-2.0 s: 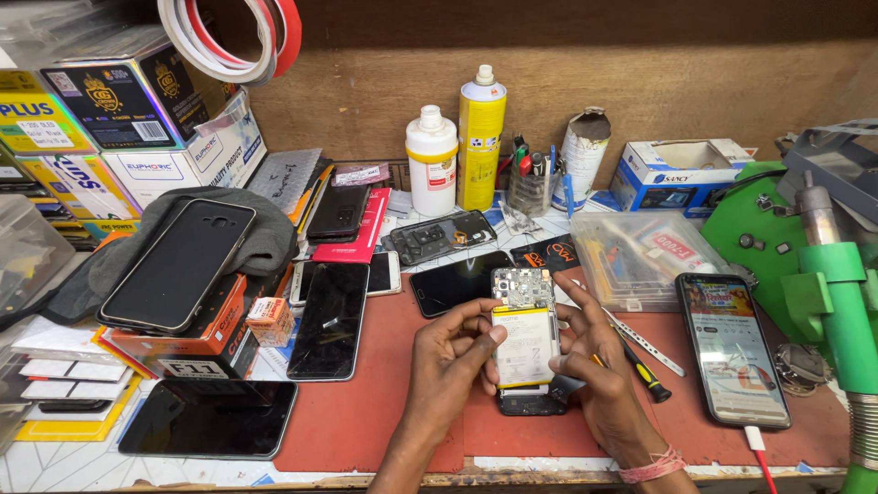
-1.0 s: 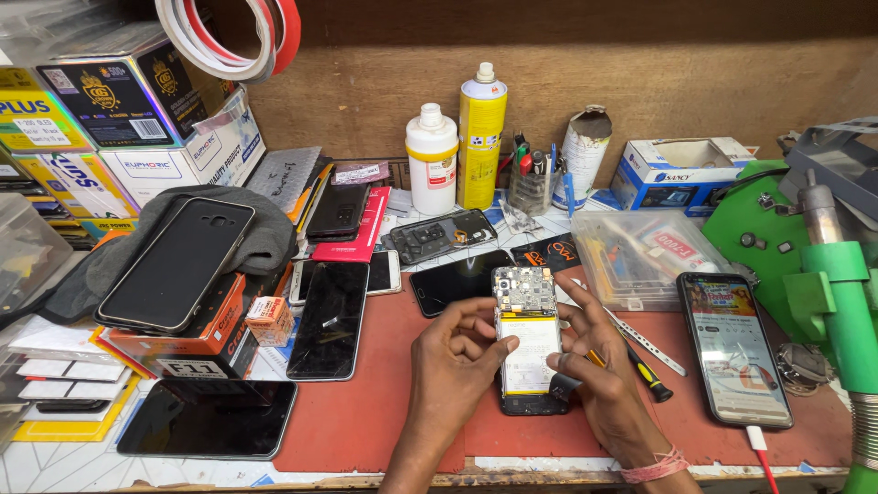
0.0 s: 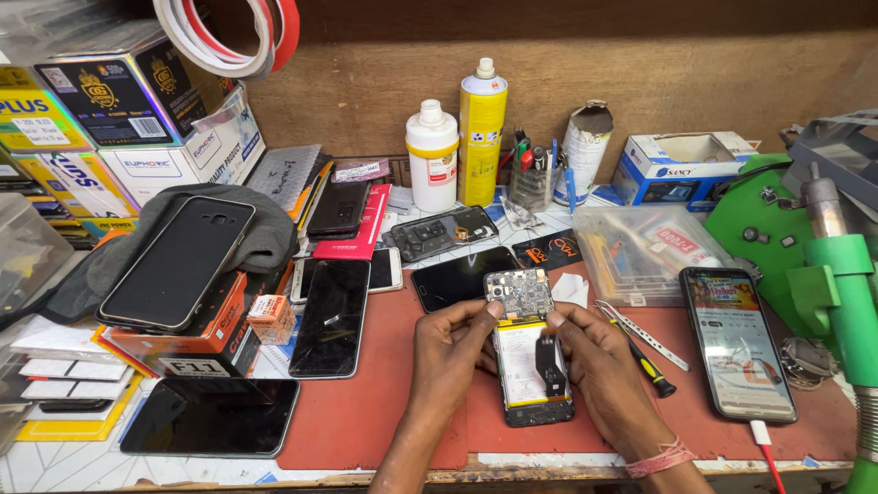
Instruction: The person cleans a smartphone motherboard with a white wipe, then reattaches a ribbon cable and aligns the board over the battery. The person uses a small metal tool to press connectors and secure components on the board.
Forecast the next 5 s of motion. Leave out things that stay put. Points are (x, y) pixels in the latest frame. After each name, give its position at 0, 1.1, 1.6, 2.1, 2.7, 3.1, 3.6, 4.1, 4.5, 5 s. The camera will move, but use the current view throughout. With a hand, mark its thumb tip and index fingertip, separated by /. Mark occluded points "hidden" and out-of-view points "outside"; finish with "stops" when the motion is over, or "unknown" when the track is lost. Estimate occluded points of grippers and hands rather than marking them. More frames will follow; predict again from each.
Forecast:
opened smartphone with exposed motherboard and battery: (528, 347) (530, 353) (529, 351) (532, 352) (524, 347) (528, 349) (529, 349) (506, 324) (508, 311) (506, 313)
left hand: (495, 308)/(507, 310) (503, 316)/(509, 303) (501, 314)/(510, 307) (503, 317)/(510, 304) (495, 312)/(505, 306) (500, 315)/(509, 305) (499, 311)/(508, 314) (488, 302)/(494, 298) (504, 295)/(502, 290) (504, 288)/(505, 283)
right hand: (556, 320)/(535, 315) (552, 317)/(536, 318) (576, 314)/(546, 315) (552, 318)/(544, 324) (533, 323)/(526, 311) (539, 324)/(539, 315) (539, 320)/(532, 315) (515, 301)/(512, 292) (524, 291)/(516, 283) (521, 292)/(512, 281)

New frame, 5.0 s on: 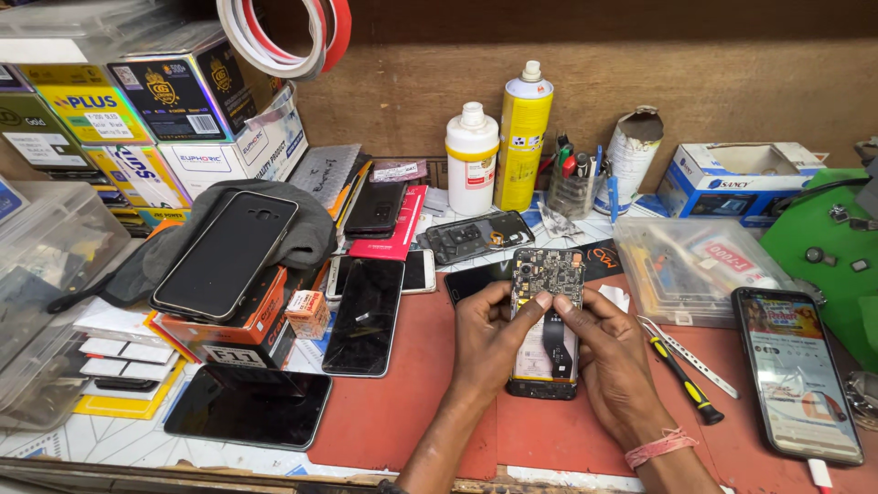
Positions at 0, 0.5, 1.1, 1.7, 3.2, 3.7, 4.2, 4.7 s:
right hand: (562, 304)/(552, 291) (567, 308)/(551, 294) (568, 309)/(550, 292) (560, 307)/(544, 296) (568, 309)/(566, 315) (572, 307)/(557, 304) (569, 309)/(564, 315) (569, 311)/(555, 302)

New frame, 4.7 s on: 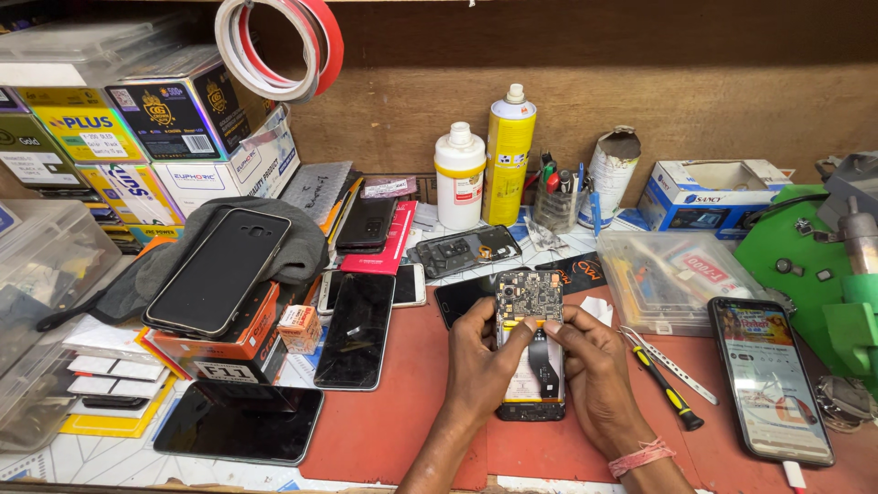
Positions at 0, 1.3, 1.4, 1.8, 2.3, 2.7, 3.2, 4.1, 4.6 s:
opened smartphone with exposed motherboard and battery: (530, 346) (526, 349) (526, 349) (537, 353) (532, 352) (532, 352) (534, 356) (535, 356) (541, 364)
left hand: (533, 321)/(529, 319) (532, 320)/(525, 320) (530, 320)/(523, 322) (533, 325)/(534, 328) (533, 325)/(530, 321) (533, 325)/(529, 324) (537, 326)/(533, 323) (534, 327)/(534, 325) (545, 334)/(543, 329)
right hand: (554, 325)/(541, 316) (544, 328)/(533, 317) (543, 327)/(532, 318) (552, 325)/(551, 334) (552, 324)/(538, 320) (547, 324)/(537, 320) (553, 328)/(546, 332) (557, 329)/(548, 331) (552, 330)/(554, 339)

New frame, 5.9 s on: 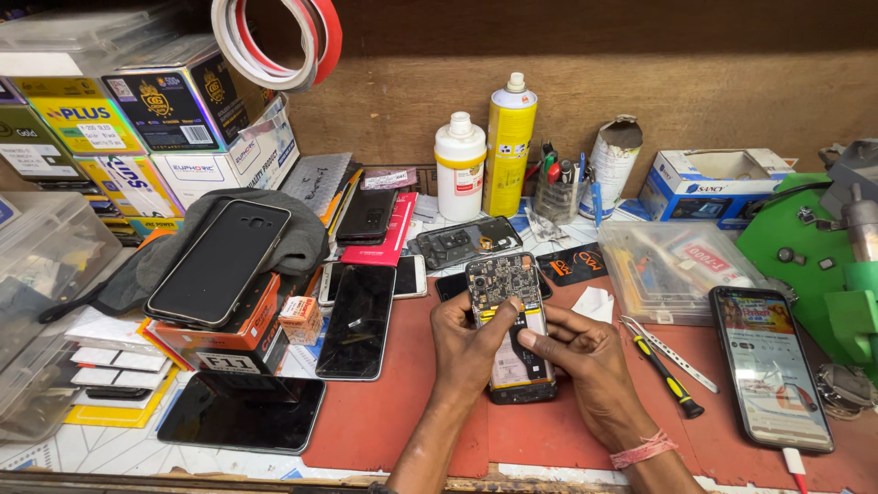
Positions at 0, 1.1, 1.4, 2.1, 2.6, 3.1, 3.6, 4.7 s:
opened smartphone with exposed motherboard and battery: (512, 329) (522, 340) (523, 334) (525, 340) (527, 341) (525, 340) (525, 340) (513, 320)
left hand: (516, 303)/(521, 295) (529, 310)/(533, 309) (532, 308)/(534, 309) (530, 311)/(535, 311) (529, 315)/(535, 313) (530, 309)/(535, 310) (527, 308)/(534, 312) (500, 293)/(508, 288)
right hand: (526, 339)/(520, 310) (547, 318)/(535, 324) (546, 310)/(534, 316) (549, 318)/(537, 322) (549, 318)/(539, 324) (548, 320)/(536, 321) (550, 315)/(535, 326) (535, 324)/(523, 308)

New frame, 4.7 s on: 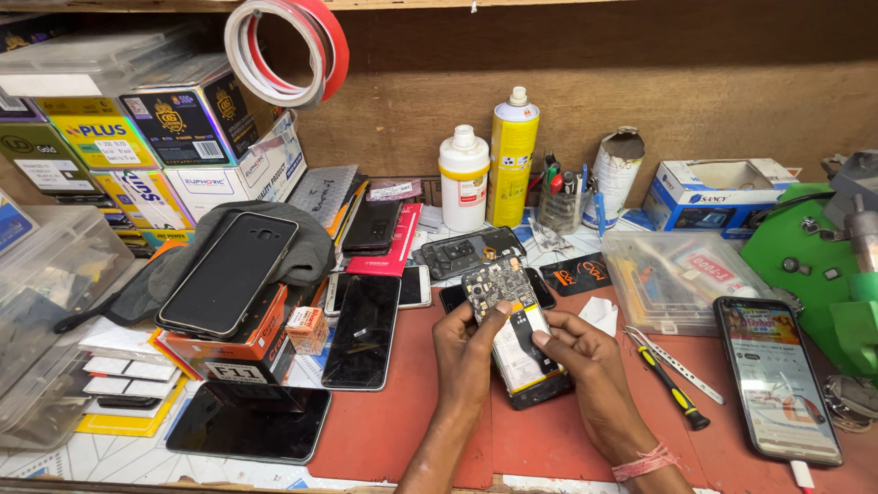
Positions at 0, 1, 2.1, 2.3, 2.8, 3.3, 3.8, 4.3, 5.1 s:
opened smartphone with exposed motherboard and battery: (517, 332) (503, 328) (525, 307) (527, 311) (532, 314) (548, 306) (537, 308) (541, 297) (532, 298)
left hand: (504, 306)/(511, 300) (501, 303)/(483, 285) (516, 319)/(497, 276) (516, 319)/(493, 277) (518, 331)/(487, 276) (542, 354)/(546, 336) (550, 374)/(535, 346) stops
right hand: (539, 336)/(527, 320) (504, 381)/(527, 303) (549, 328)/(534, 311) (550, 330)/(535, 324) (560, 325)/(540, 319) (565, 322)/(551, 308) (564, 323)/(547, 310) (568, 323)/(553, 302) (561, 325)/(545, 304)

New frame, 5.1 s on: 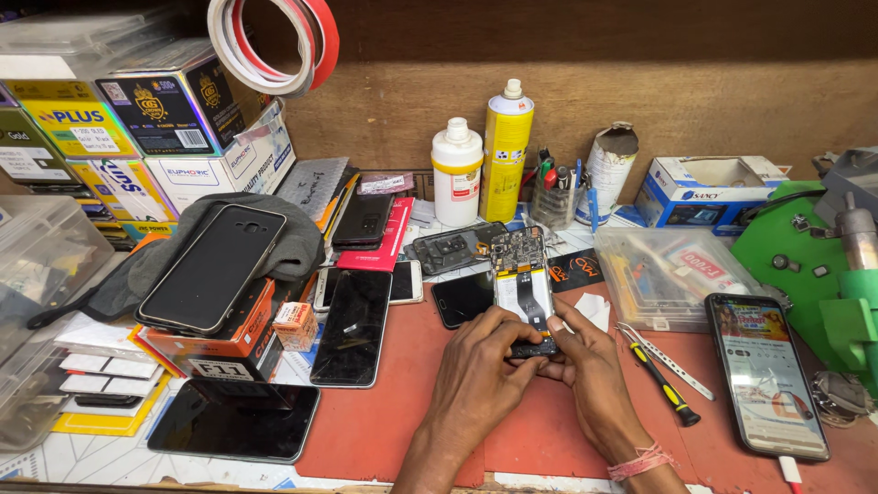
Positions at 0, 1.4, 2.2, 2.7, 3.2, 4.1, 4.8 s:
opened smartphone with exposed motherboard and battery: (524, 294) (526, 294) (571, 297) (575, 301) (577, 306) (575, 308) (575, 318)
left hand: (538, 365)/(529, 340) (546, 362)/(521, 334) (523, 359)/(523, 328) (520, 344)/(501, 293) (520, 355)/(494, 293) (495, 322)/(483, 293) (512, 328)/(490, 298)
right hand: (553, 321)/(536, 300) (556, 321)/(535, 302) (555, 324)/(559, 310) (549, 329)/(545, 320) (545, 337)/(540, 323) (547, 333)/(544, 312) (551, 341)/(545, 321)

